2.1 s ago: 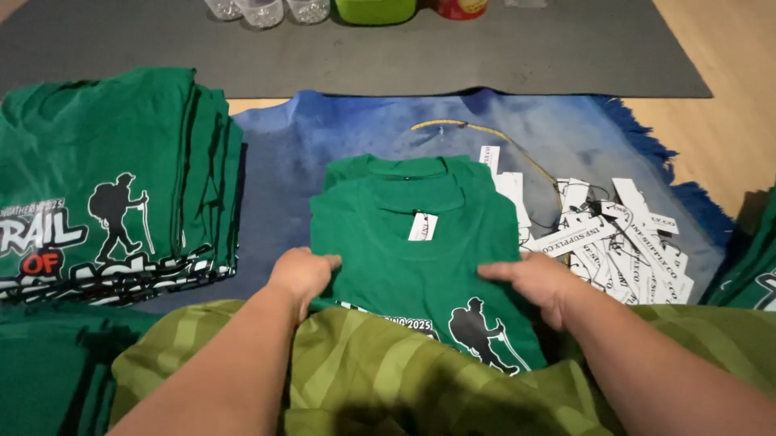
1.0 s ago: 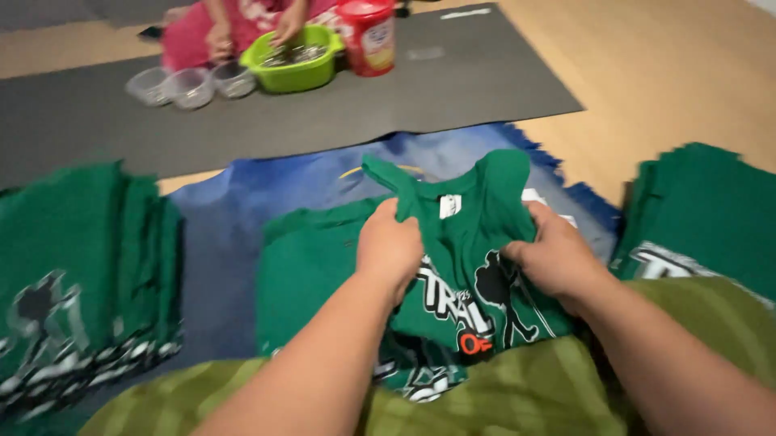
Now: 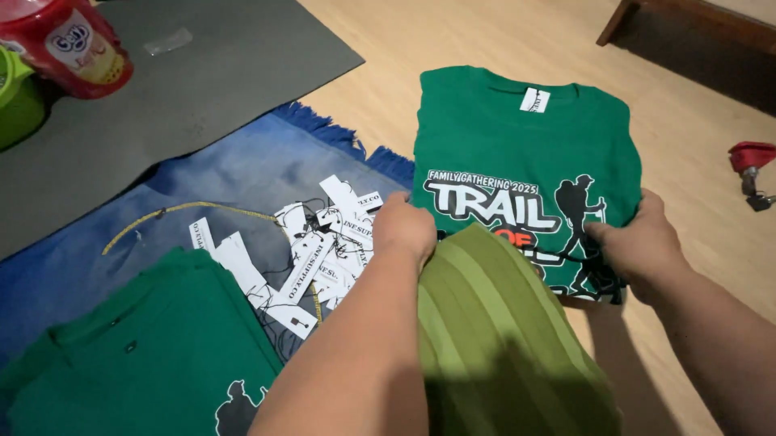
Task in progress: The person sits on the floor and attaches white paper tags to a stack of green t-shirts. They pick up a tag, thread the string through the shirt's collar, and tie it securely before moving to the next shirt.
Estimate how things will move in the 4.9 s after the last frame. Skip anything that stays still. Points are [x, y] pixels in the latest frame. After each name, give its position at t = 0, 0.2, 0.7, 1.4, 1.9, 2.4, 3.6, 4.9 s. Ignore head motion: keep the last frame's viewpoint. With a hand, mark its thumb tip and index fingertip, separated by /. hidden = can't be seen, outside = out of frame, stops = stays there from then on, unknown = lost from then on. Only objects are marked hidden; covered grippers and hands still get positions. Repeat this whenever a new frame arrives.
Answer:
green folded t-shirt: [524, 176] [522, 177] [520, 188] [508, 198] [369, 260] stops
green folded t-shirt: [152, 375] [152, 375] [152, 375] [152, 375] [152, 375] [151, 402] [166, 374] [179, 359]
green folded t-shirt: hidden hidden hidden hidden hidden [95, 324] [105, 320] [101, 304]
left hand: [414, 218]/[413, 204] [415, 228]/[422, 211] [418, 256]/[415, 257] [303, 389]/[270, 336] outside/[213, 386] outside outside/[166, 415] [204, 426]/[213, 423]
right hand: [595, 230]/[633, 199] [601, 231]/[651, 180] [598, 245]/[601, 214] [466, 210]/[473, 194] [275, 388]/[266, 351] [278, 431]/[277, 424] [275, 376]/[273, 352] [319, 377]/[298, 362]

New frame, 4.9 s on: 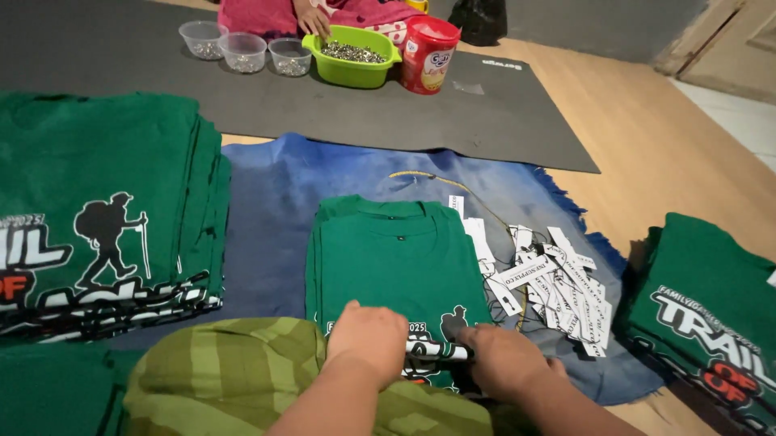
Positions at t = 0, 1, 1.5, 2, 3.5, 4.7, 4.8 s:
green folded t-shirt: [400, 285] [409, 289] [424, 310] [427, 318] stops
green folded t-shirt: [392, 217] [408, 223] [409, 245] [399, 240] stops
white paper tag with black string: hidden [503, 303] [503, 303] [494, 298] [415, 310] [445, 299] [443, 305]
left hand: [385, 344]/[386, 347] [386, 374]/[390, 369] [409, 376]/[404, 377] [438, 397]/[433, 339] [410, 314]/[417, 319] [411, 315]/[407, 299] [413, 320]/[410, 305]
right hand: [481, 368]/[459, 347] [468, 366]/[453, 361] [495, 392]/[482, 391] [508, 326]/[507, 308] [431, 330]/[428, 345] [452, 316]/[445, 319] [450, 324]/[442, 325]

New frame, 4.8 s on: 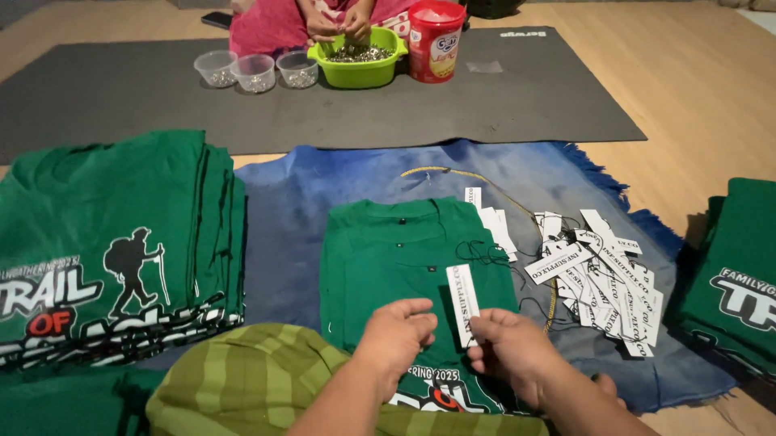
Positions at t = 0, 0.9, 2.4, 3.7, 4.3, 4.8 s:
white paper tag with black string: [463, 305] [509, 289] [534, 299] stops
left hand: [431, 323]/[430, 307] [424, 317]/[431, 326] [419, 286]/[418, 280] [427, 270]/[430, 279] [425, 263]/[428, 274] [428, 266]/[431, 272]
right hand: [476, 323]/[467, 324] [514, 309]/[507, 308] [452, 278]/[453, 278] [451, 279]/[449, 273] stops

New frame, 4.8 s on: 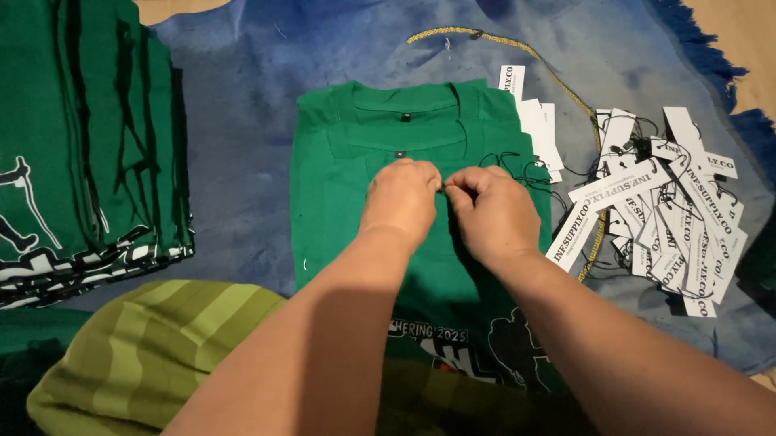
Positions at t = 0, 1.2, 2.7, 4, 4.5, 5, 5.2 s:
white paper tag with black string: [571, 237] [560, 236] [568, 227] [565, 225] [565, 222] [565, 225] [536, 221]
left hand: [429, 180]/[433, 188] [412, 186]/[420, 199] [417, 188]/[422, 187] [421, 182]/[421, 192] [422, 188]/[419, 200] [391, 166]/[399, 180] [350, 168]/[362, 165]
right hand: [455, 193]/[450, 192] [454, 197]/[450, 192] [441, 189]/[442, 190] [438, 189]/[438, 192] [438, 190]/[436, 191] [439, 189]/[435, 192] [449, 195]/[443, 188]

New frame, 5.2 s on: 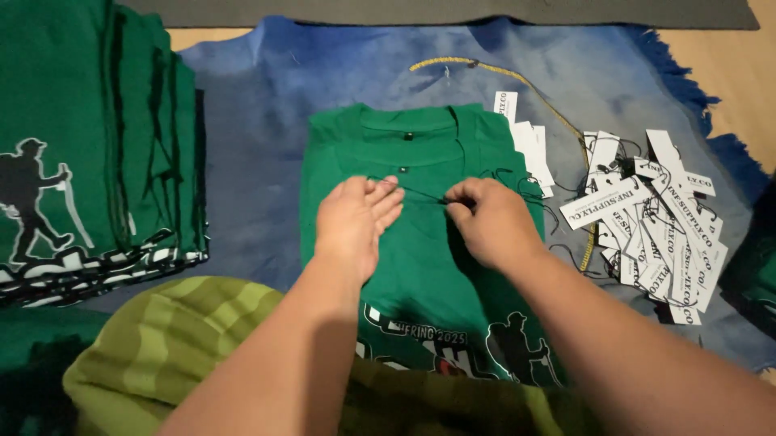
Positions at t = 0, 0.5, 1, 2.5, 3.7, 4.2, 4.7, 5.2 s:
white paper tag with black string: [541, 237] [475, 227] [462, 237] [436, 244] [453, 225] [451, 245] [452, 235] [453, 242]
left hand: [365, 182]/[375, 179] [385, 218]/[391, 223] [390, 250]/[396, 263] [418, 254]/[417, 241] [444, 212]/[433, 226] [421, 219]/[419, 223] [410, 220]/[415, 219] [437, 257]/[440, 271]
right hand: [457, 210]/[451, 203] [486, 254]/[503, 244] [466, 269]/[476, 240] [487, 207]/[501, 197] [430, 264]/[425, 261] [432, 259]/[460, 236] [447, 259]/[458, 235] [446, 226]/[467, 215]

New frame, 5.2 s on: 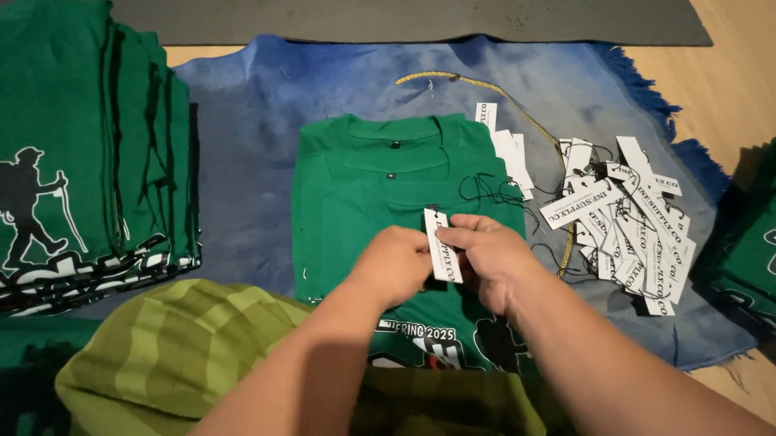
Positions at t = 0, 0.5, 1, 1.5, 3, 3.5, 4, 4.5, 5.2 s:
green folded t-shirt: [434, 296] [434, 296] [434, 296] [434, 296] [434, 296] [428, 272] [416, 274] [423, 273] [460, 278]
white paper tag with black string: [443, 246] [445, 242] [439, 238] [445, 222] [431, 221] [436, 220] [429, 220] [428, 215] [436, 203]
left hand: [427, 259]/[430, 272] [420, 247]/[426, 262] [396, 253]/[416, 246] [405, 244]/[404, 253] [375, 214]/[389, 196] [354, 203]/[354, 178] [361, 214]/[348, 209] [370, 237]/[332, 221] [388, 238]/[378, 230]
right hand: [436, 230]/[455, 221] [442, 230]/[437, 222] [446, 227]/[445, 224] [457, 224]/[462, 226] [479, 219]/[473, 197] [506, 210]/[504, 186] [527, 203]/[534, 162] [475, 214]/[490, 196] [502, 263]/[500, 240]

